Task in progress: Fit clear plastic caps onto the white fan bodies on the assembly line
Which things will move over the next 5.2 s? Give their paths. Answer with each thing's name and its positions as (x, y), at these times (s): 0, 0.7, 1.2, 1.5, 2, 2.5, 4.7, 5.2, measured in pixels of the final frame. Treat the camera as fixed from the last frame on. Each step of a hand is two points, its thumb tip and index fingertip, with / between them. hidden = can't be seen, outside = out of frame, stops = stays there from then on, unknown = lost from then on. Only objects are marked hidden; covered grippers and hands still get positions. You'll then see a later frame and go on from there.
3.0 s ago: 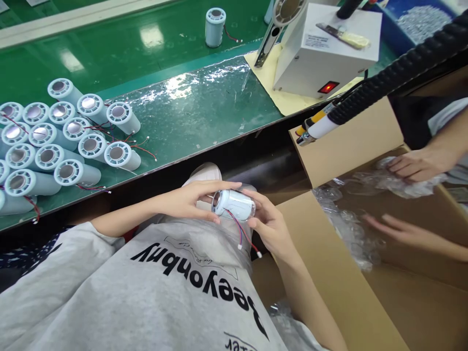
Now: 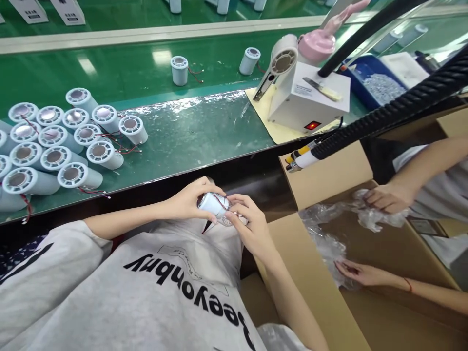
white fan body with wires: (214, 206) (224, 212) (225, 218) (226, 220) (227, 220) (227, 221) (163, 65) (163, 65)
white fan body with wires: (133, 129) (133, 129) (133, 129) (133, 129) (133, 129) (133, 129) (133, 135) (173, 163)
clear plastic cap: (230, 214) (239, 221) (240, 223) (240, 224) (241, 226) (240, 227) hidden hidden
left hand: (222, 224)/(226, 198) (219, 228)/(235, 199) (217, 236)/(239, 206) (216, 237)/(240, 206) (216, 237)/(239, 208) (216, 238)/(238, 210) (156, 132)/(135, 122) (175, 159)/(173, 152)
right hand: (225, 212)/(224, 219) (227, 229)/(230, 212) (234, 230)/(235, 211) (238, 224)/(235, 211) (245, 212)/(233, 216) (241, 202)/(221, 227) unknown

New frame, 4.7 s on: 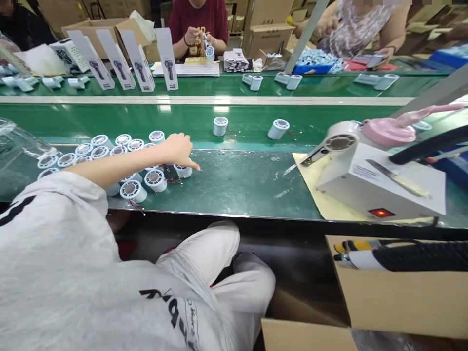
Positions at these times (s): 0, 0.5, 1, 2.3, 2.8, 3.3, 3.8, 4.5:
white fan body with wires: (183, 169) (201, 211) (217, 273) (237, 279) (238, 281) (237, 283) (238, 287) (241, 284)
clear plastic cap: hidden (329, 329) (249, 270) (255, 296) (255, 294) (253, 297) stops
left hand: (201, 170)/(188, 157) (209, 202)/(210, 193) (239, 267)/(228, 269) (225, 297)/(258, 273) (224, 298)/(257, 273) (222, 300)/(257, 278) (222, 300)/(254, 280) (221, 296)/(259, 272)

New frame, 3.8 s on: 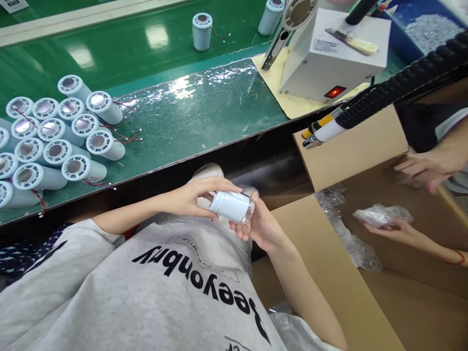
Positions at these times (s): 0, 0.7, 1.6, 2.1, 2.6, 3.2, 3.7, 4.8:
white fan body with wires: (231, 206) (233, 203) (187, 108) (153, 40) stops
white fan body with wires: (105, 144) (105, 144) (105, 144) (105, 144) (141, 153) (220, 192) (226, 191) (226, 203)
clear plastic cap: hidden hidden hidden hidden (275, 204) (238, 202) (245, 201) (244, 207)
left hand: (222, 222)/(243, 195) (219, 221)/(245, 186) unknown
right hand: (250, 188)/(225, 210) (241, 218)/(236, 195) unknown

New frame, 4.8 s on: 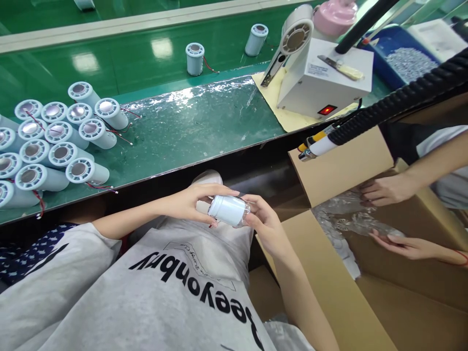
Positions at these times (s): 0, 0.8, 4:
white fan body with wires: (227, 210) (228, 213) (172, 58)
white fan body with wires: (97, 134) (97, 134) (172, 173)
left hand: (219, 229)/(241, 197) (217, 230)/(241, 201) (169, 155)/(186, 172)
right hand: (244, 213)/(239, 202) (249, 195)/(226, 221) unknown

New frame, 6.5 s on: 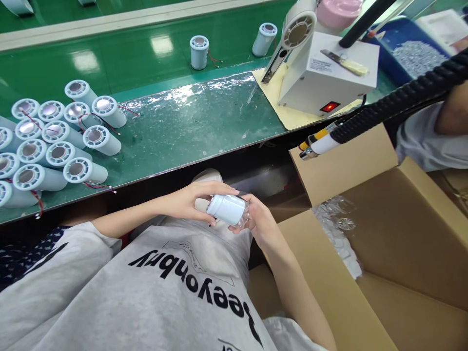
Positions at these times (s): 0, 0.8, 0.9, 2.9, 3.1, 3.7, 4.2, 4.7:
white fan body with wires: (227, 209) (227, 206) (228, 206) (169, 54) stops
white fan body with wires: (85, 172) (85, 172) (85, 172) (95, 176) (152, 181) (214, 196) (223, 201) (224, 204)
clear plastic cap: hidden hidden hidden hidden (259, 210) (228, 208) (236, 203) (238, 205)
left hand: (218, 229)/(242, 196) (222, 223)/(237, 192) (222, 222)/(237, 191) (96, 184)/(108, 181) (155, 162)/(164, 172) (224, 211)/(225, 192) (219, 218)/(233, 191) (220, 217)/(234, 195)
right hand: (248, 201)/(236, 206) (230, 230)/(231, 198) (227, 227)/(229, 205) unknown

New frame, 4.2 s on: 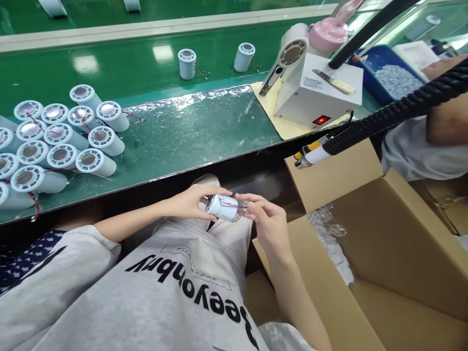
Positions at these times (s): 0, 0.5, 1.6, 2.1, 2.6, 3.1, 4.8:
white fan body with wires: (224, 207) (225, 209) (225, 215) (225, 218) (225, 221) (225, 219) (178, 55)
clear plastic cap: (236, 209) (238, 210) (241, 222) (240, 222) (240, 227) (240, 224) hidden
left hand: (219, 223)/(233, 196) (219, 222)/(233, 201) (217, 236)/(238, 201) (216, 238)/(238, 206) (214, 241)/(240, 208) (217, 236)/(236, 207) (186, 58)/(163, 47)
right hand: (245, 200)/(244, 214) (258, 207)/(251, 216) (231, 230)/(236, 208) (237, 225)/(237, 209) (244, 214)/(232, 217) (244, 205)/(220, 226) unknown

